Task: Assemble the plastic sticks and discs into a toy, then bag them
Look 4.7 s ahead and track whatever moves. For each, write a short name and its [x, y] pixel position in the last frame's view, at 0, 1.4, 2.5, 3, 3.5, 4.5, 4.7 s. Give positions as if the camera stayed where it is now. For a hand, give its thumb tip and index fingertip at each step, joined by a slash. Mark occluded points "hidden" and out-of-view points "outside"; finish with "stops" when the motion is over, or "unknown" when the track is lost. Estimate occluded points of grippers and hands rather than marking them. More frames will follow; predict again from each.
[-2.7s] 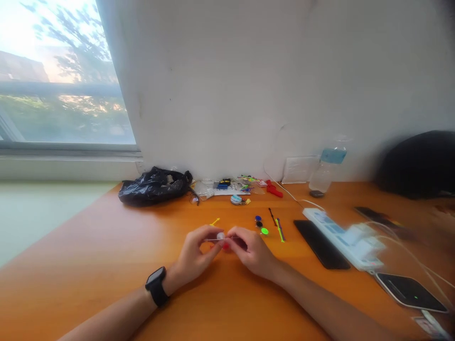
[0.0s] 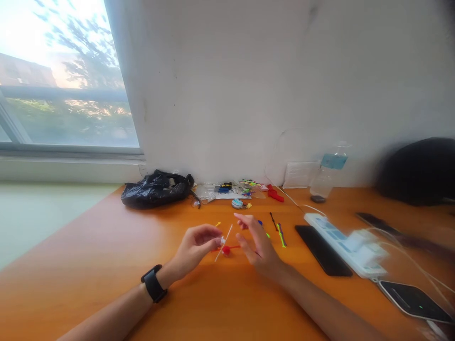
white plastic disc: [222, 242] [214, 236] [198, 217] [198, 218] [197, 226] hidden hidden
white plastic stick: [224, 242] [215, 234] [199, 215] [200, 214] [199, 222] hidden hidden
left hand: [225, 240]/[223, 238] [217, 234]/[214, 236] [201, 216]/[196, 213] [204, 217]/[201, 219] [204, 226]/[204, 225] [221, 247]/[227, 234] [230, 270]/[235, 243]
right hand: [240, 235]/[236, 217] [243, 233]/[251, 258] stops

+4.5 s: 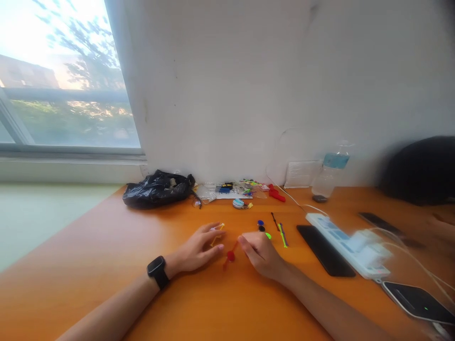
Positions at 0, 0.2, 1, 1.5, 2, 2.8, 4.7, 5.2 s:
red disc-and-stick spinner: [231, 256] [231, 256] hidden hidden [209, 239] [208, 239] hidden hidden
green plastic disc: [269, 236] [269, 236] [269, 236] [269, 236] [269, 236] [269, 236] [257, 241] [230, 241]
green plastic stick: [282, 236] [282, 236] [282, 236] [282, 236] [282, 236] [283, 237] [264, 234] [238, 241]
left hand: [222, 248]/[228, 234] [231, 271]/[236, 243] [217, 241]/[226, 238] [218, 249]/[225, 238] [218, 245]/[222, 239] [215, 241]/[221, 231] [220, 249]/[227, 243] [223, 244]/[226, 246]
right hand: [240, 238]/[253, 254] [240, 239]/[252, 256] [234, 247]/[250, 259] [258, 213]/[271, 226] [278, 231]/[281, 230] [282, 233]/[282, 231] [257, 242]/[262, 240] [235, 242]/[232, 236]

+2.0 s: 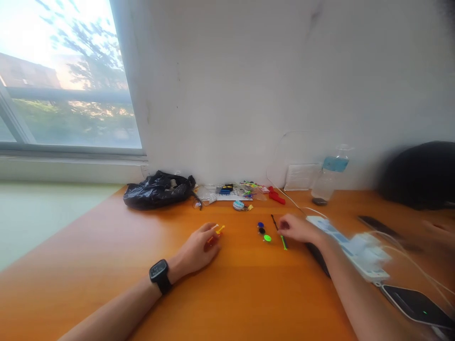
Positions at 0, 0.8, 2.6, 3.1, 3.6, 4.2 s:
green plastic disc: [267, 238] [267, 238] [258, 242] [231, 243] stops
green plastic stick: [283, 241] [285, 239] [268, 235] [242, 241] [234, 236] [236, 238]
right hand: [278, 233]/[281, 232] [283, 235]/[282, 233] [257, 244]/[263, 242] [236, 243]/[233, 238] [237, 234]/[238, 232] [234, 236]/[239, 239]

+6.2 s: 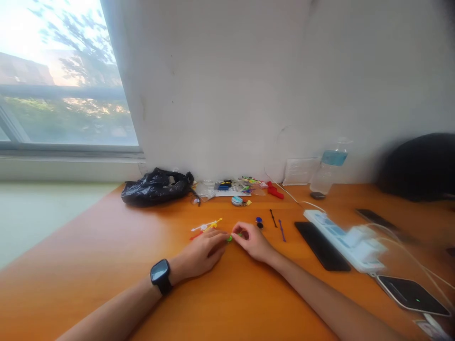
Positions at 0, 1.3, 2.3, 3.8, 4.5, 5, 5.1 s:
left hand: [223, 249]/[233, 246] [224, 249]/[230, 248] [223, 251]/[232, 242] [224, 251]/[237, 245] [218, 237]/[223, 218] stops
right hand: [232, 235]/[233, 237] [232, 237]/[233, 238] [232, 237]/[234, 240] [232, 237]/[234, 239] [242, 220]/[242, 218] [246, 214]/[244, 219] [247, 214]/[245, 219]

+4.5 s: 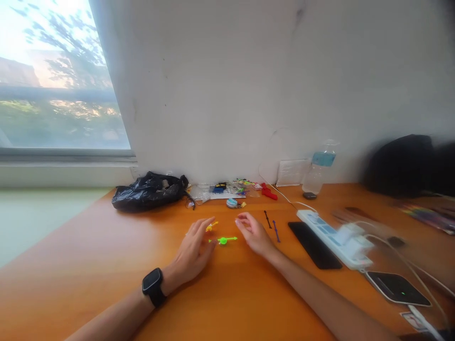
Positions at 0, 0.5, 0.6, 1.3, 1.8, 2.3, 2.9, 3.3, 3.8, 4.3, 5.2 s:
green plastic stick: [224, 240] [224, 240] [224, 240] [224, 240] [224, 240] [224, 240] [227, 238] [226, 242] [220, 230] [209, 225] [210, 224]
blue plastic disc: [253, 222] [253, 222] [253, 222] [253, 222] [253, 222] [253, 222] [253, 222] [253, 223] [253, 222] [242, 223] [228, 245]
blue plastic stick: [276, 231] [276, 231] [276, 231] [276, 231] [277, 230] [271, 218] [262, 213] [255, 215] [256, 214] [245, 214] [232, 221]
left hand: [213, 239]/[217, 221] [212, 237]/[216, 221] [213, 239]/[218, 223] [221, 262]/[231, 239] [218, 259]/[231, 240] [217, 260]/[226, 229] [224, 266]/[237, 252] [225, 264]/[238, 254] [216, 252]/[226, 234] [213, 246]/[220, 233] [215, 245]/[222, 227]
right hand: [236, 221]/[237, 219] [241, 215]/[239, 220] [241, 215]/[239, 220] [275, 217]/[279, 221] [277, 230]/[278, 230] [271, 213]/[275, 217] [262, 214]/[258, 217] [254, 220]/[255, 223] [254, 220]/[254, 222] [243, 223]/[243, 225] [235, 232]/[230, 233]

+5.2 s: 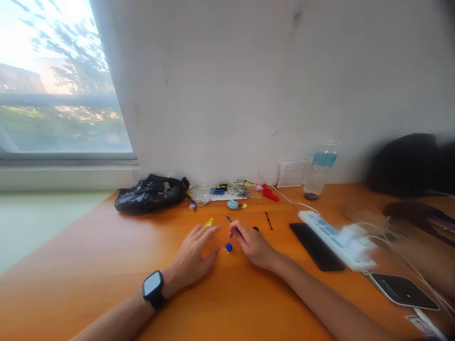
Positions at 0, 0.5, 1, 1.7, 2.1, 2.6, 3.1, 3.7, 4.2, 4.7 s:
blue plastic stick: [232, 223] [223, 238] [223, 237] [225, 245] [225, 247] [231, 244] [230, 246] stops
left hand: [216, 247]/[223, 229] [216, 242]/[221, 240] [215, 243]/[223, 240] [219, 248]/[224, 249] [220, 250]/[224, 250] [223, 257]/[227, 260] [222, 257]/[229, 258] [222, 258]/[232, 254] [222, 253]/[231, 241] [206, 232]/[213, 232]
right hand: [235, 234]/[230, 234] [230, 239]/[228, 242] [231, 234]/[232, 228] [230, 242]/[232, 237] [230, 243]/[231, 239] [229, 243]/[231, 240] [228, 244]/[230, 241] [228, 245]/[231, 242] [233, 230]/[235, 233] [242, 214]/[237, 221]

